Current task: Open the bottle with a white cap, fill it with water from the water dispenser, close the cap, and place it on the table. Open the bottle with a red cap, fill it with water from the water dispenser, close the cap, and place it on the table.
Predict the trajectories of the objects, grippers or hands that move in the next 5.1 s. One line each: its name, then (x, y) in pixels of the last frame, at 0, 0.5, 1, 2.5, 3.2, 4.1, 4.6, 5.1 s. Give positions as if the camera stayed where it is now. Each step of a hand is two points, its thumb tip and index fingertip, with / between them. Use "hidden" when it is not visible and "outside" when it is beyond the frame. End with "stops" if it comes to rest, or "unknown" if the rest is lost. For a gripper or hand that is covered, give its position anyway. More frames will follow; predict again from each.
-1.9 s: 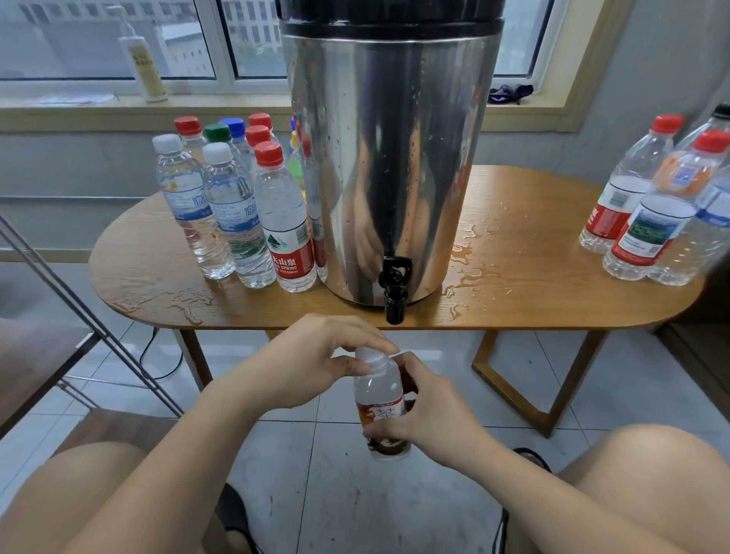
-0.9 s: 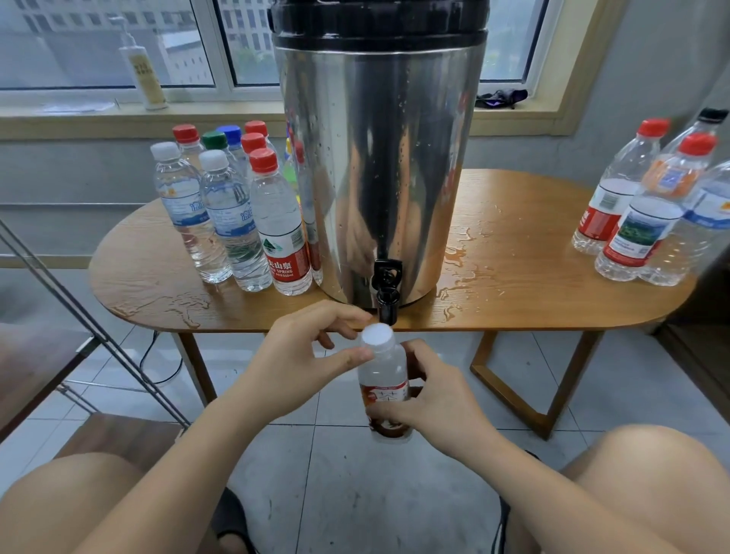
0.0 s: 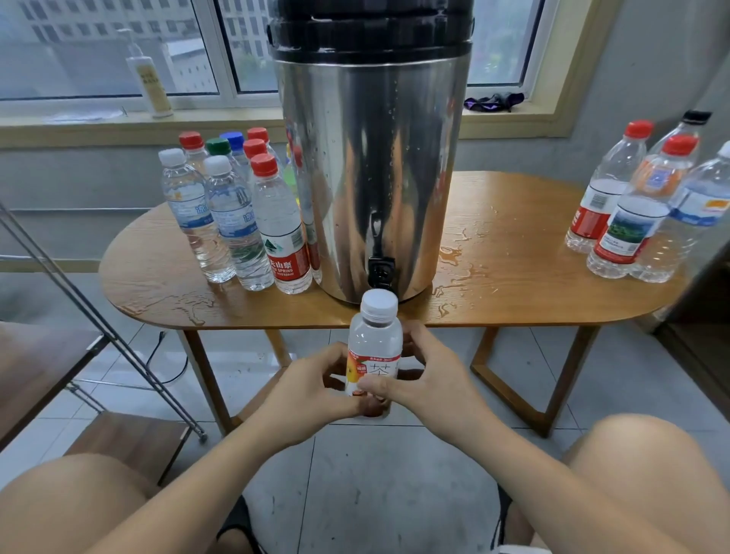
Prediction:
small white-capped tea bottle: (374, 356) (303, 277) (292, 257) (286, 242) stops
red-capped bottle with landscape label: (638, 211) (638, 211) (638, 211) (638, 211) (623, 219) (425, 353) (401, 414) (415, 418)
red bottle cap: (679, 145) (679, 145) (679, 145) (679, 145) (638, 154) (431, 277) (392, 357) (373, 355)
left hand: (379, 399)/(369, 355) (321, 318)/(300, 284) (310, 290)/(275, 253) (393, 329)/(374, 323) (395, 339)/(379, 326) (373, 334)/(367, 331) (390, 366)/(397, 341) (385, 356)/(377, 352)
right hand: (359, 379)/(381, 326) (377, 354)/(385, 330) (424, 327)/(427, 308) (657, 167)/(716, 147) (608, 198)/(651, 177) (417, 332)/(438, 298) (387, 400)/(398, 365) (379, 405)/(388, 359)

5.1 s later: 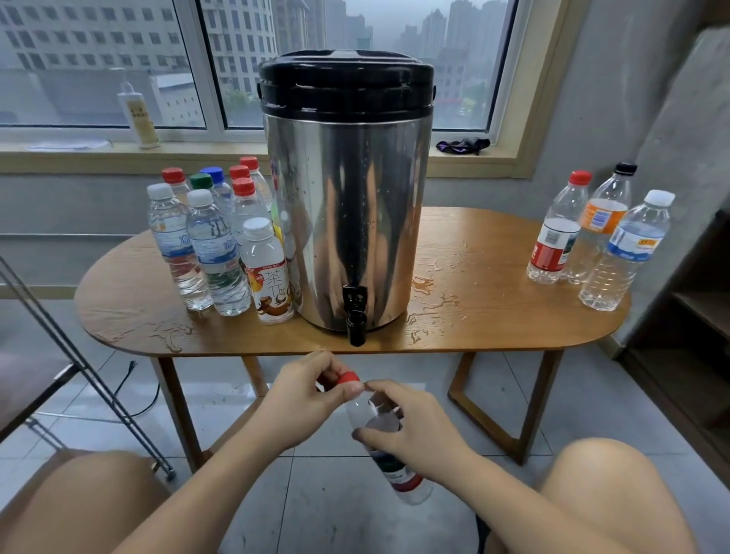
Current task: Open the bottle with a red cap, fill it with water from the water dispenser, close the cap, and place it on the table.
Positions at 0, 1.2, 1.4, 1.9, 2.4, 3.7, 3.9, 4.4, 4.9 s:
red-capped bottle with landscape label: (388, 442) (380, 433) (376, 433) (373, 424) (368, 413) (362, 410) stops
red bottle cap: (348, 379) (316, 345) (299, 333) hidden hidden hidden hidden (299, 337) (299, 337)
left hand: (359, 380)/(351, 377) (331, 356)/(317, 342) (313, 342)/(303, 330) (314, 331)/(306, 318) (348, 294)/(351, 305) (327, 318)/(332, 331) (329, 338)/(329, 343) (340, 353)/(340, 349) (359, 373)/(357, 360)
right hand: (353, 429)/(362, 384) (349, 424)/(364, 379) (348, 423)/(364, 379) (351, 410)/(371, 372) (346, 397)/(368, 363) (342, 396)/(364, 361) stops

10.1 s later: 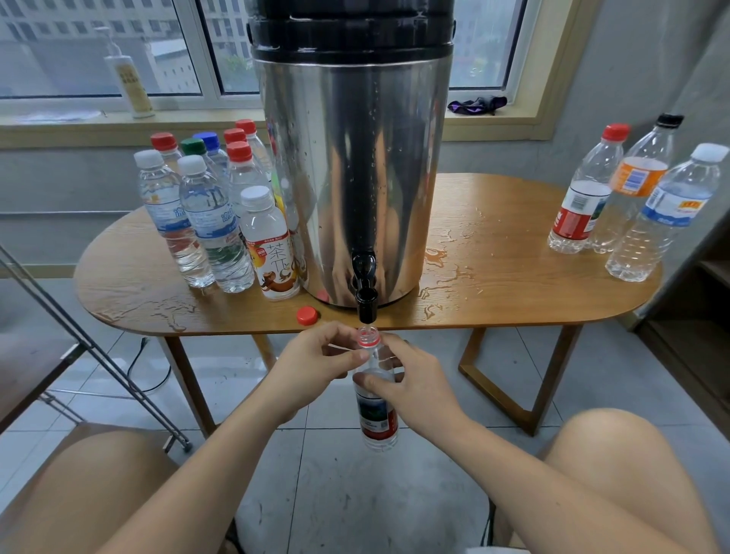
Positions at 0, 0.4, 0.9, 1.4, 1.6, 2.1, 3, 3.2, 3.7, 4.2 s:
left hand: (369, 351)/(367, 341) (368, 352)/(366, 342) (368, 351)/(367, 342) (368, 351)/(366, 342) (368, 351)/(366, 342) (367, 352)/(367, 343) (367, 350)/(367, 341) (367, 351)/(367, 343) (364, 346)/(364, 340) (334, 288)/(338, 284)

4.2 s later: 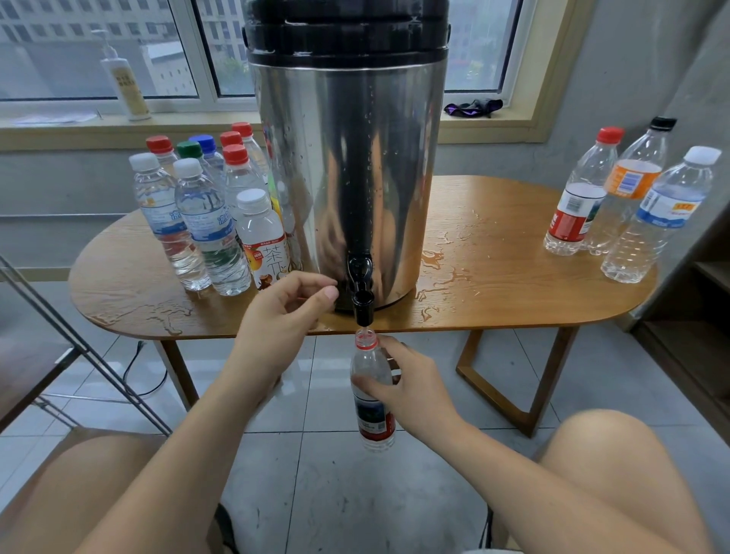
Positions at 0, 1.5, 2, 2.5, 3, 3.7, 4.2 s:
red-capped bottle with landscape label: (372, 392) (372, 392) (374, 393) (366, 401) (365, 404) (361, 411) (358, 416)
red bottle cap: (304, 319) (304, 319) (304, 319) (297, 317) (337, 339) (346, 355) (341, 360)
left hand: (330, 291)/(335, 287) (354, 265)/(358, 270) (328, 294)/(328, 287) (308, 320)/(308, 309) (344, 344)/(342, 332) (354, 364)/(358, 345) (361, 369)/(345, 354)
right hand: (355, 375)/(368, 336) (356, 374)/(369, 336) (357, 373)/(369, 338) (350, 384)/(360, 344) (349, 388)/(356, 348) (343, 398)/(346, 361) (341, 404)/(344, 369)

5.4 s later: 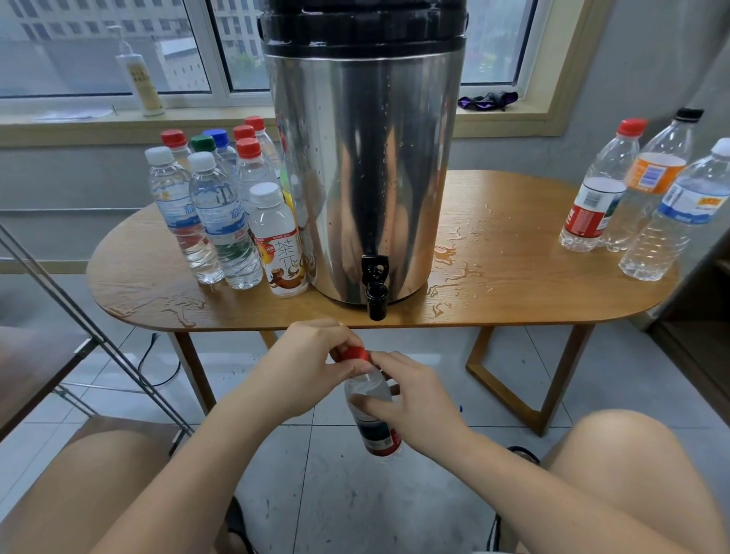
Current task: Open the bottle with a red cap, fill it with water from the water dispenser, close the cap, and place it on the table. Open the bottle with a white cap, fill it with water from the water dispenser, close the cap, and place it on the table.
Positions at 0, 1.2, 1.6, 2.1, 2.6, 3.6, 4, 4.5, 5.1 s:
red-capped bottle with landscape label: (371, 404) (380, 388) (329, 359) (226, 267) (228, 240) (228, 233) (228, 233) (228, 233) hidden
red bottle cap: (355, 354) (382, 333) (321, 296) (209, 181) (204, 169) (202, 170) (202, 170) hidden hidden
left hand: (368, 363)/(366, 347) (388, 409)/(377, 361) (345, 376)/(326, 334) (241, 264)/(218, 251) (249, 244)/(214, 218) (347, 255)/(334, 241) (521, 224)/(504, 190) (653, 239)/(582, 174) (674, 236)/(610, 173)
right hand: (355, 394)/(355, 361) (369, 373)/(375, 338) (365, 360)/(373, 316) (372, 356)/(376, 329) (423, 313)/(424, 295) (561, 240)/(570, 222) (699, 195)/outside outside/(693, 191) (681, 199)/(640, 201)

